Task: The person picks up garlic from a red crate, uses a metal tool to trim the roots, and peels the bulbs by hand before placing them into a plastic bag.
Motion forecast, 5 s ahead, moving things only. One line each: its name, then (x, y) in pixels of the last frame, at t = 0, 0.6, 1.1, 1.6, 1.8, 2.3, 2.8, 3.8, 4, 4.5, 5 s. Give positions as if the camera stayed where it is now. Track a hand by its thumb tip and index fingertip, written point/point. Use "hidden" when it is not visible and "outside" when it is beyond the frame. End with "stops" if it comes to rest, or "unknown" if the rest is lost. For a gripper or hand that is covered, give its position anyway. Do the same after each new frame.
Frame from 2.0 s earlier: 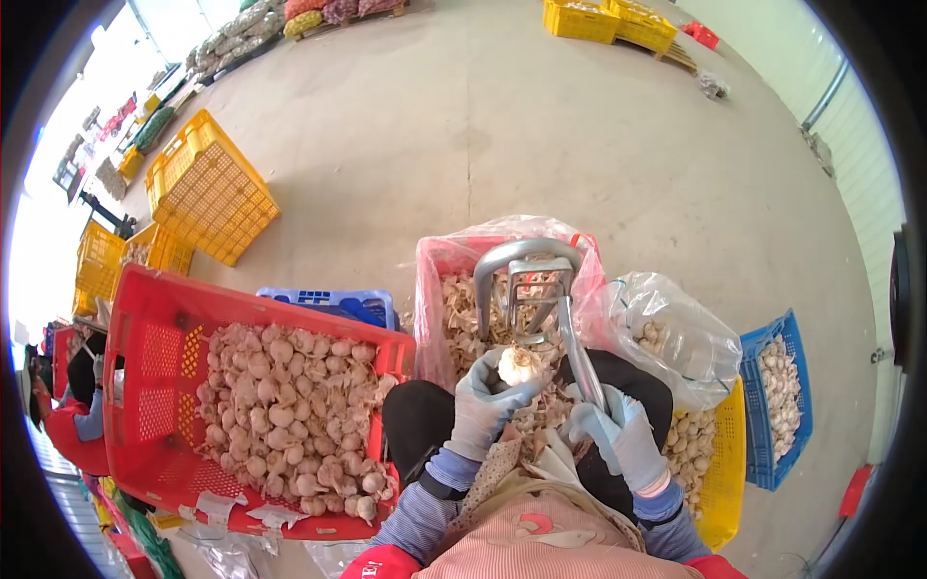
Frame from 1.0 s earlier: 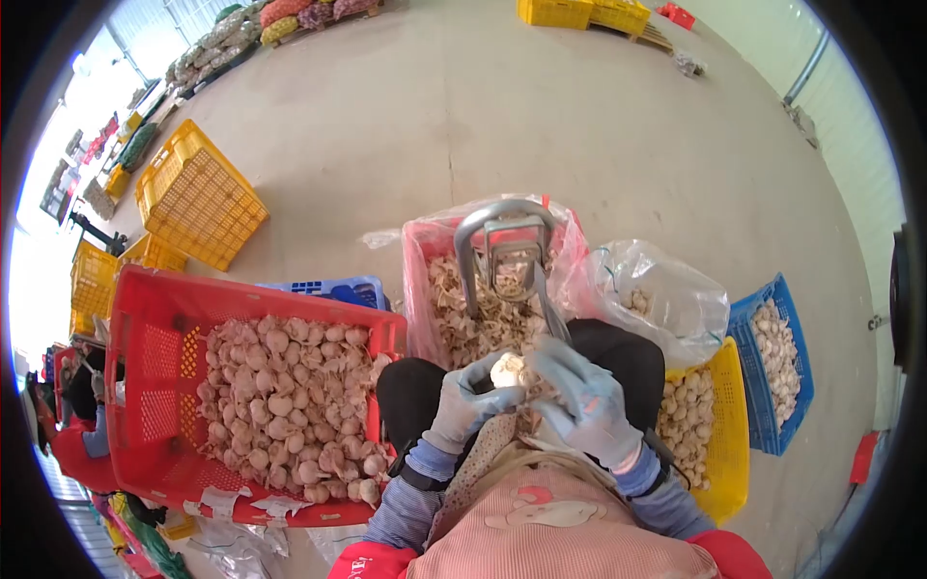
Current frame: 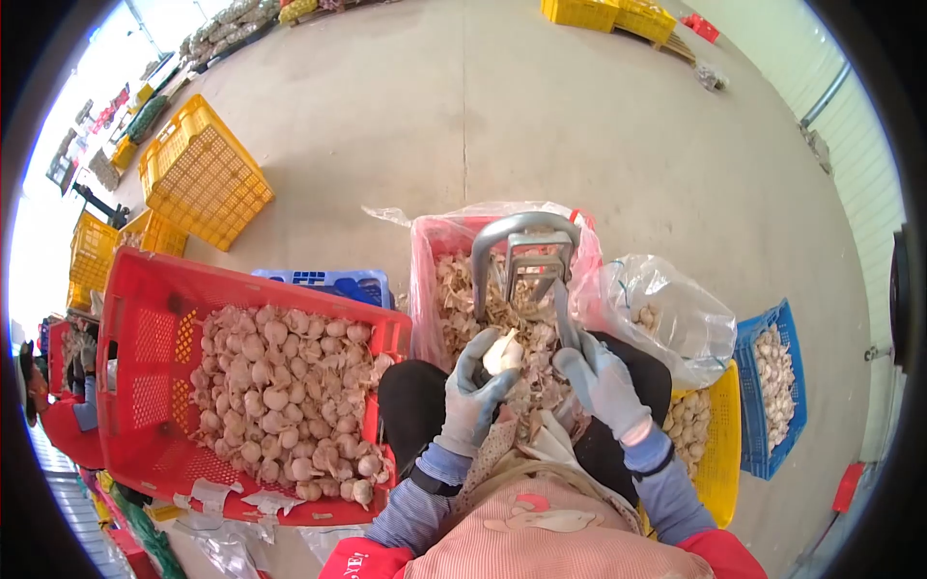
garlic bulb: (503, 355) (516, 354) (651, 319) hidden hidden hidden hidden hidden hidden hidden hidden
garlic bulb: hidden hidden hidden hidden (259, 371) (358, 375) (516, 339) (547, 395) (552, 403) (508, 419) (521, 343)
left hand: (512, 373)/(492, 335) (523, 364)/(520, 349) (467, 387)/(472, 370) (252, 389)/(248, 382) (268, 374)/(249, 365) (339, 382)/(343, 354) (530, 359)/(474, 293) (520, 385)/(533, 378) (517, 406)/(514, 383) (523, 433)/(511, 395) (535, 361)/(514, 331)
right hand: (568, 355)/(577, 328) (557, 369)/(581, 326) (678, 326)/(689, 314) (634, 335)/(631, 321) (571, 349)/(579, 321) (565, 363)/(560, 353) (575, 377)/(571, 362) (545, 412)/(552, 373) (562, 402)/(550, 384) (555, 396)/(565, 377) (583, 359)/(572, 361)

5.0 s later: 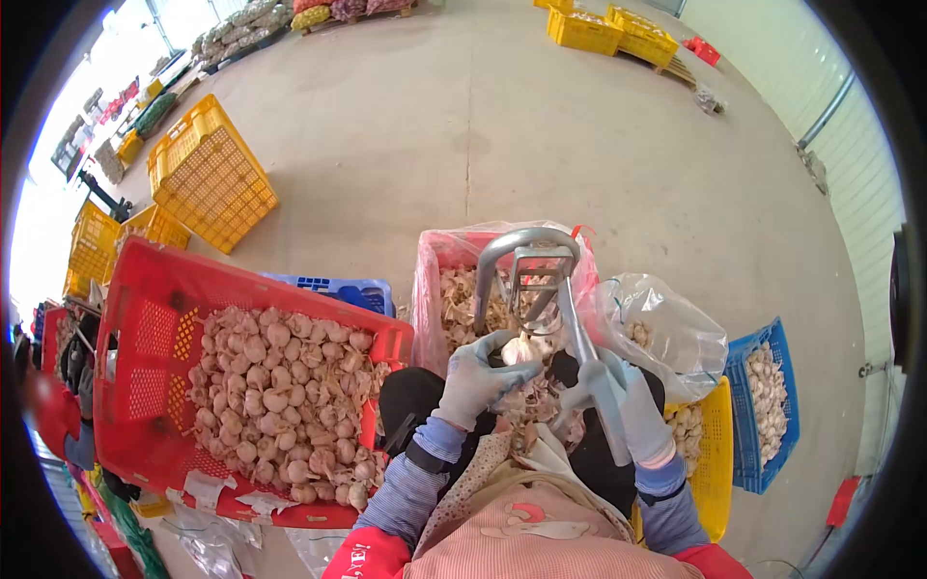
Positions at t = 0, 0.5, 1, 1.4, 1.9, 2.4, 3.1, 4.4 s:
garlic bulb: (521, 352) (512, 378) hidden hidden hidden hidden hidden hidden
garlic bulb: hidden hidden hidden hidden (416, 381) (520, 347) (548, 405) (337, 390)
left hand: (535, 368)/(515, 341) (495, 363)/(526, 386) (291, 393)/(292, 381) (282, 401)/(267, 382) (422, 394)/(404, 351) (536, 356)/(501, 314) (516, 397)/(522, 391) (353, 408)/(332, 371)
right hand: (582, 364)/(571, 367) (545, 402)/(573, 354) (672, 342)/(684, 320) (563, 355)/(575, 324) (588, 378)/(576, 378) (557, 369)/(567, 352) (535, 420)/(551, 387) (543, 414)/(545, 378)

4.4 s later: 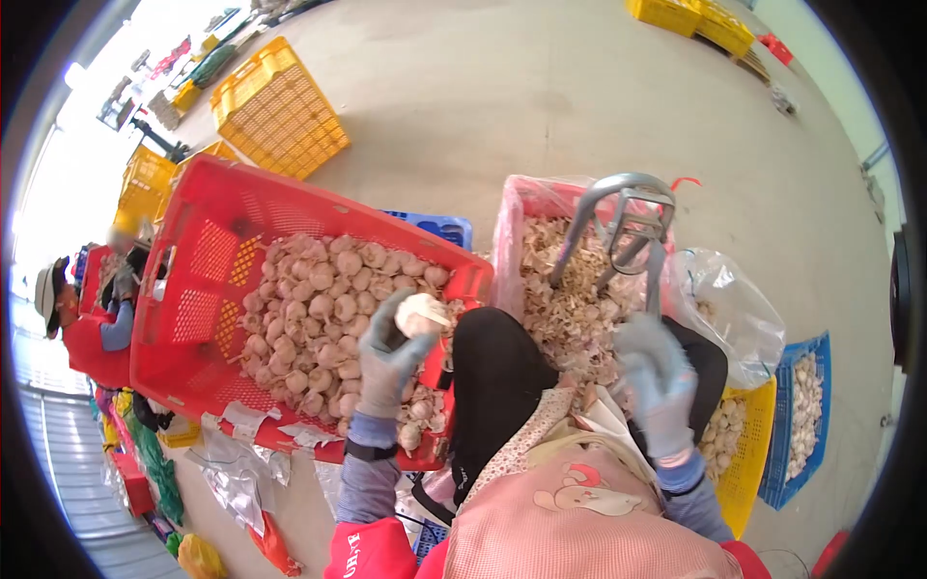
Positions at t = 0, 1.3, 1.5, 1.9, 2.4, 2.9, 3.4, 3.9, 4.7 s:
garlic bulb: hidden (536, 301) (593, 321) (612, 297) (617, 289) (608, 354) (615, 367) (601, 370) (611, 299)
left hand: (436, 334)/(416, 295) (516, 320)/(526, 283) (602, 328)/(584, 299) (625, 313)/(604, 280) (628, 298)/(613, 274) (604, 372)/(607, 335) (610, 389)/(602, 354) (601, 381)/(593, 338) (621, 308)/(606, 288)
right hand: (632, 360)/(637, 324) (651, 325)/(651, 311) (664, 327)/(658, 316) (659, 338)/(659, 320) (643, 331)/(657, 313) (626, 370)/(631, 349) (620, 370)/(613, 352) (630, 353)/(617, 364) (657, 337)/(658, 337)

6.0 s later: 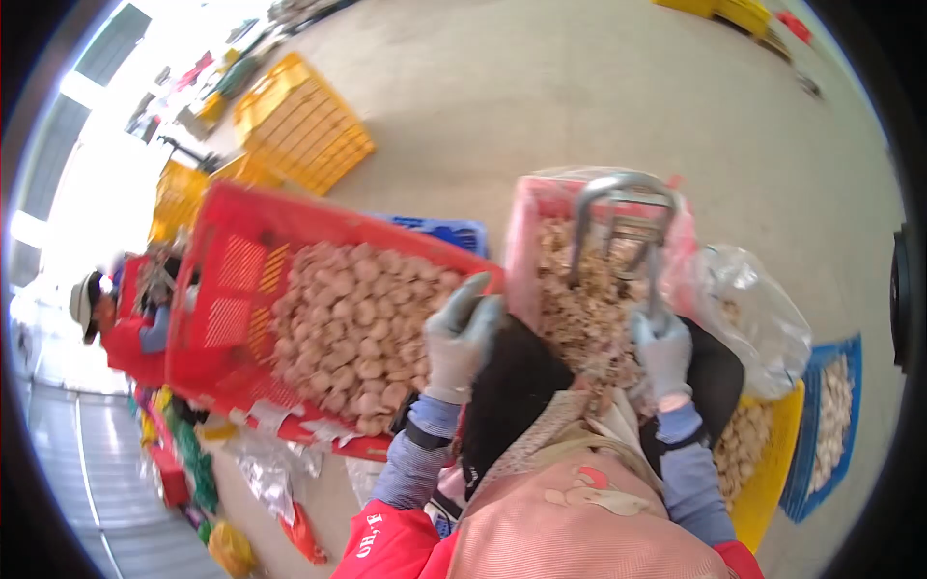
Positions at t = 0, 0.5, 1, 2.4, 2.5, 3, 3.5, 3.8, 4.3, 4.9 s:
metal lever garlic cutter: (634, 232) (656, 234) (649, 233) (631, 237) stops
garlic bulb: hidden hidden (398, 306) (593, 292) (582, 293) (605, 292) (603, 366) (612, 389) (623, 420) (625, 414)
left hand: (487, 305)/(481, 281) (361, 322)/(337, 303) (396, 318)/(392, 292) (588, 289)/(593, 280) (565, 286)/(592, 289) (574, 284)/(616, 292) (594, 356)/(606, 357) (599, 375)/(606, 371) (615, 394)/(623, 408) (611, 398)/(622, 393)
right hand: (639, 314)/(642, 318) (646, 318)/(646, 312) (641, 321)/(639, 316) (639, 343)/(649, 334) (646, 349)/(648, 345) (643, 335)/(657, 322) (600, 395)/(622, 347) (602, 416)/(621, 370) (623, 439)/(625, 392) (621, 436)/(628, 386)

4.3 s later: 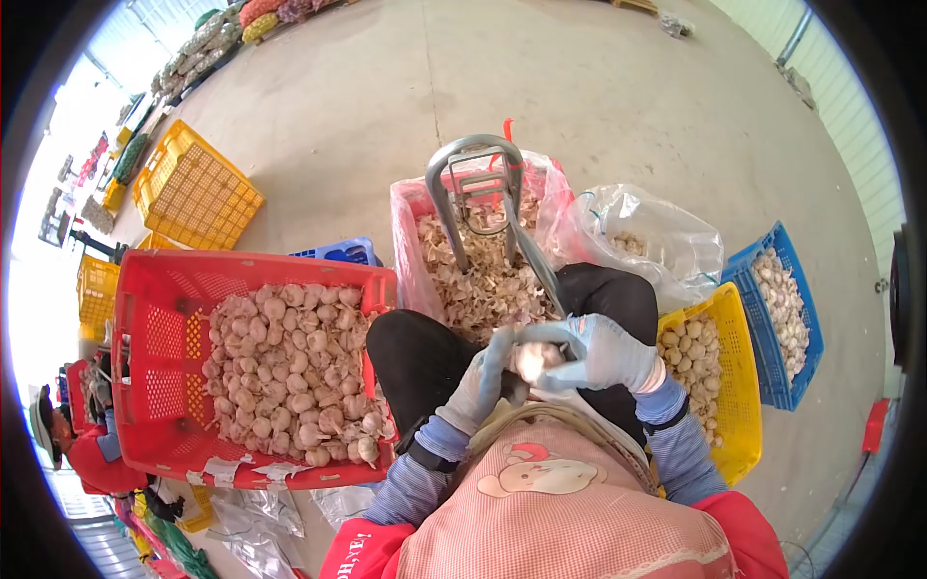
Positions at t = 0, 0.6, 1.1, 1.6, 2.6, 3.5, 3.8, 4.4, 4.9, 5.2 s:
clear plastic bag of garlic: (646, 245) (646, 245) (646, 245) (646, 245) (640, 256) (678, 221) (706, 200) (671, 226) (653, 242) (645, 246)
garlic bulb: (535, 360) (532, 353) (543, 345) (588, 326) hidden hidden hidden hidden hidden hidden
left hand: (515, 338)/(533, 352) (511, 341)/(525, 337) (512, 332)/(518, 331) (520, 365)/(516, 346) (637, 182)/(641, 173) (648, 158)/(638, 175) (675, 165)/(649, 137) (664, 182)/(661, 190) (661, 193)/(627, 145) (603, 213)/(589, 208)
right hand: (539, 375)/(525, 333) (533, 372)/(527, 328) (529, 372)/(539, 301) (604, 311)/(574, 291) (693, 277)/(693, 283) (727, 249)/(721, 249) (734, 229)/(751, 198) (706, 204)/(711, 188) (657, 316)/(657, 316) (674, 295)/(673, 295)

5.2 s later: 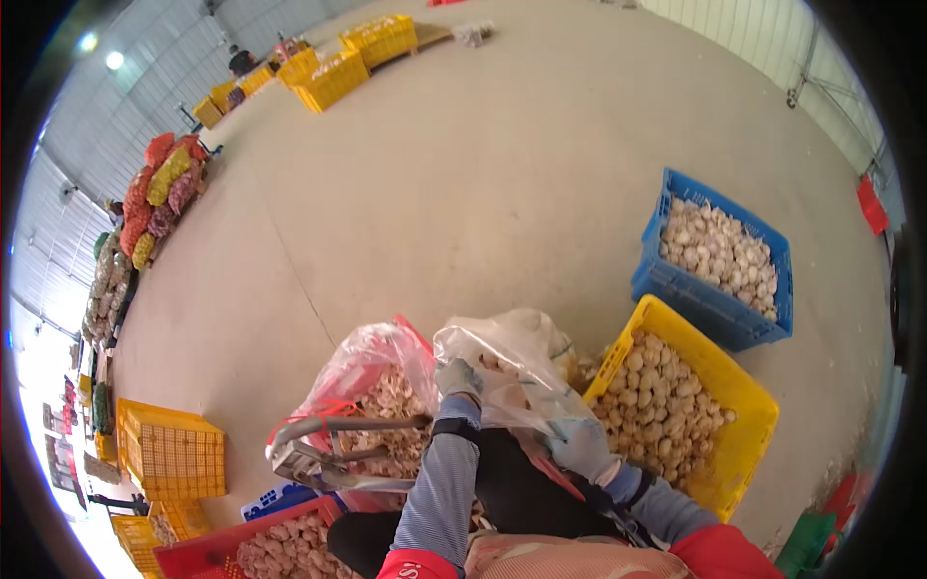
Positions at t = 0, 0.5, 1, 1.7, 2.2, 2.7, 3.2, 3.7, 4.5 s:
clear plastic bag of garlic: (510, 369) (504, 365) (503, 371) (502, 365) (482, 376) (469, 395) (475, 384) stops
garlic bulb: hidden hidden hidden hidden hidden hidden (310, 561) (356, 505) (360, 492)
left hand: (461, 348)/(450, 344) (448, 314)/(416, 295) (446, 370)/(440, 352) (452, 415)/(427, 386) outside outside (315, 568)/(305, 550) (357, 518)/(348, 489) (366, 500)/(359, 482)
right hand: (545, 431)/(547, 426) (514, 457)/(525, 448) (548, 466)/(557, 452) (493, 423)/(487, 413) (493, 405)/(491, 410) (490, 412)/(491, 397) (414, 513)/(419, 502) (403, 523)/(410, 514) (414, 518)/(421, 497)

